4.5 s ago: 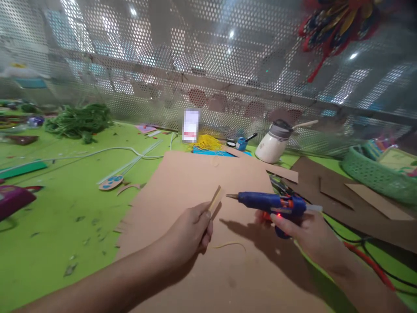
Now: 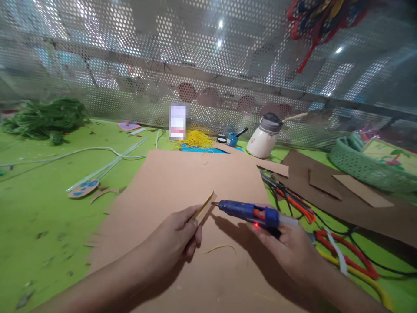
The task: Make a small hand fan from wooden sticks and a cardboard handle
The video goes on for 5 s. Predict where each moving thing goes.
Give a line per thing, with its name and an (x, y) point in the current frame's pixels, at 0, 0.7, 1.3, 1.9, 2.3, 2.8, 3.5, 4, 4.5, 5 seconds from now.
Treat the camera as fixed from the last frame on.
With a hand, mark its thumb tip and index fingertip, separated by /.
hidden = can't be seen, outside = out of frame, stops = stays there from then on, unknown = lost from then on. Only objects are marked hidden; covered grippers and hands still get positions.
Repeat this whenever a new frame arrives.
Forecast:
blue hot glue gun: (255, 214) (257, 205) (255, 212) (255, 209) (253, 213) (256, 206) (253, 213) (252, 217) (252, 216) (256, 207)
left hand: (206, 220)/(206, 228) (205, 221)/(205, 237) (205, 221)/(207, 227) (203, 221)/(204, 235) (204, 221)/(204, 237) (202, 220)/(202, 236) (204, 221)/(204, 234) (204, 221)/(203, 232) (202, 221)/(200, 235) (203, 222)/(201, 237)
right hand: (250, 223)/(240, 212) (254, 216)/(246, 210) (252, 223)/(240, 213) (251, 220)/(241, 211) (249, 224)/(238, 214) (253, 216)/(245, 209) (249, 223)/(238, 214) (248, 226)/(237, 214) (247, 226)/(237, 217) (253, 216)/(244, 209)

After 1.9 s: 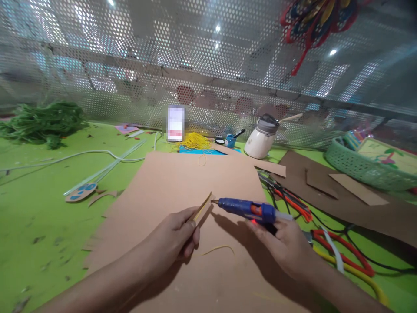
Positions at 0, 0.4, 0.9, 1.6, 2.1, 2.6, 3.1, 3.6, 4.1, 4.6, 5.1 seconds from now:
blue hot glue gun: (252, 210) (251, 213) (254, 207) (250, 214) (250, 217) (250, 216) (254, 208) (255, 208) (247, 220) (248, 220) (244, 226)
right hand: (249, 221)/(239, 212) (246, 225)/(236, 215) (250, 216)/(242, 210) (247, 224)/(236, 215) (246, 226)/(235, 215) (245, 227)/(235, 217) (250, 217)/(242, 210) (251, 219)/(244, 213) (244, 230)/(233, 219) (245, 231)/(233, 218) (243, 238)/(231, 223)

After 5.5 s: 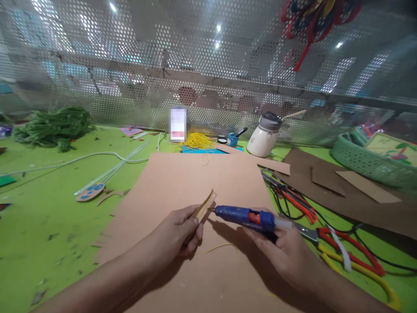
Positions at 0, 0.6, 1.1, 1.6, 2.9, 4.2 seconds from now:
blue hot glue gun: (250, 218) (254, 211) (247, 223) (248, 218) (248, 218) (267, 181)
folded tan cardboard strip: (205, 208) (203, 206) (204, 206) (204, 207) (204, 207) (198, 202)
left hand: (205, 221)/(204, 232) (204, 222)/(202, 233) (207, 222)/(204, 228) (207, 221)/(207, 224) (208, 220)/(208, 225) (199, 215)/(195, 227)
right hand: (247, 229)/(235, 217) (248, 220)/(238, 212) (241, 232)/(231, 223) (243, 228)/(231, 218) (244, 227)/(237, 231) (262, 187)/(260, 176)

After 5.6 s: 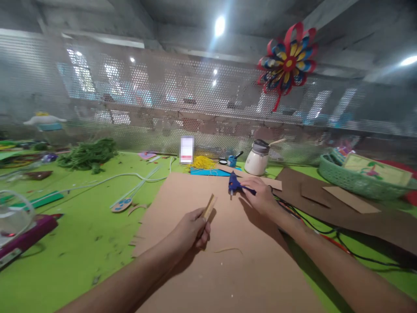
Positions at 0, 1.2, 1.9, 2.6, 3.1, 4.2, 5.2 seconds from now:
folded tan cardboard strip: (208, 210) (226, 235) (226, 231) (227, 229) (228, 230) (228, 234) (226, 234)
piece of yellow string: (229, 250) hidden hidden (226, 257) hidden hidden (202, 270)
left hand: (210, 224)/(209, 226) (221, 254)/(223, 248) (228, 232)/(219, 248) (229, 230)/(223, 249) (231, 236)/(229, 246) (234, 234)/(233, 248) (230, 242)/(233, 245)
right hand: (238, 189)/(237, 185) (230, 219)/(229, 230) (231, 216)/(229, 227) (231, 217)/(230, 216) (228, 227)/(227, 214) (230, 220)/(224, 218) (231, 217)/(227, 212)

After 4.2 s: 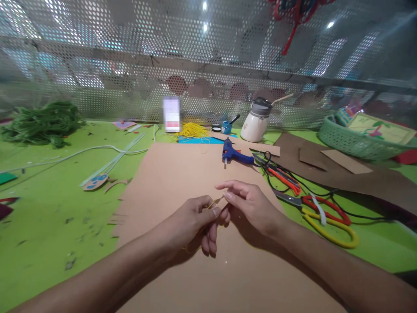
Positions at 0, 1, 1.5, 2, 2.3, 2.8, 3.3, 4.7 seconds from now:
folded tan cardboard strip: (219, 206) (217, 207) (211, 225) (202, 194) (200, 188) (201, 185) (200, 184) (193, 176)
piece of yellow string: hidden (193, 242) (181, 264) (181, 230) (185, 227) (191, 215) (210, 222) (181, 213)
left hand: (225, 206)/(225, 219) (221, 216)/(224, 218) (227, 214)/(225, 221) (206, 186)/(207, 186) (204, 184)/(204, 186) (204, 184)/(202, 186) (209, 191)/(205, 189) (201, 178)/(198, 176)
right hand: (221, 192)/(215, 189) (223, 189)/(218, 183) (217, 200)/(214, 182) (218, 201)/(215, 197) (210, 209)/(208, 189) (216, 202)/(218, 206) (222, 205)/(218, 209) (205, 215)/(205, 235)

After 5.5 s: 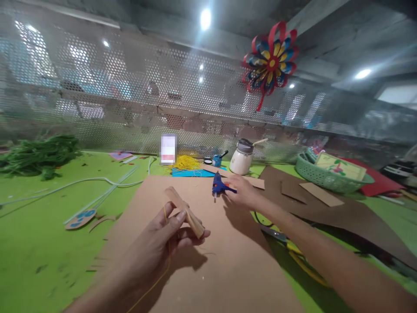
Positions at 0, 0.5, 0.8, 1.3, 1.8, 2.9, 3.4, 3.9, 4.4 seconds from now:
blue hot glue gun: (220, 185) (234, 181) (255, 220) (242, 231) (241, 232) (241, 231) (242, 237) (241, 240) (241, 236)
folded tan cardboard strip: (185, 212) (188, 217) (196, 225) (195, 229) (195, 233) (197, 236) (197, 238) stops
piece of yellow string: (169, 256) (170, 234) (178, 248) (182, 247) (182, 253) (187, 225) (188, 227) (188, 228) hidden
left hand: (192, 214)/(187, 210) (188, 216)/(189, 214) (194, 222)/(197, 221) (196, 228)/(201, 226) (196, 230)/(199, 232) (198, 232)/(201, 236) (199, 233)/(199, 238) stops
right hand: (221, 190)/(220, 186) (228, 189)/(227, 184) (258, 234)/(245, 236) (241, 247)/(235, 253) (239, 247)/(234, 250) (241, 245)/(230, 250) (243, 251)/(235, 258) (242, 252)/(229, 254) (242, 248)/(237, 259)

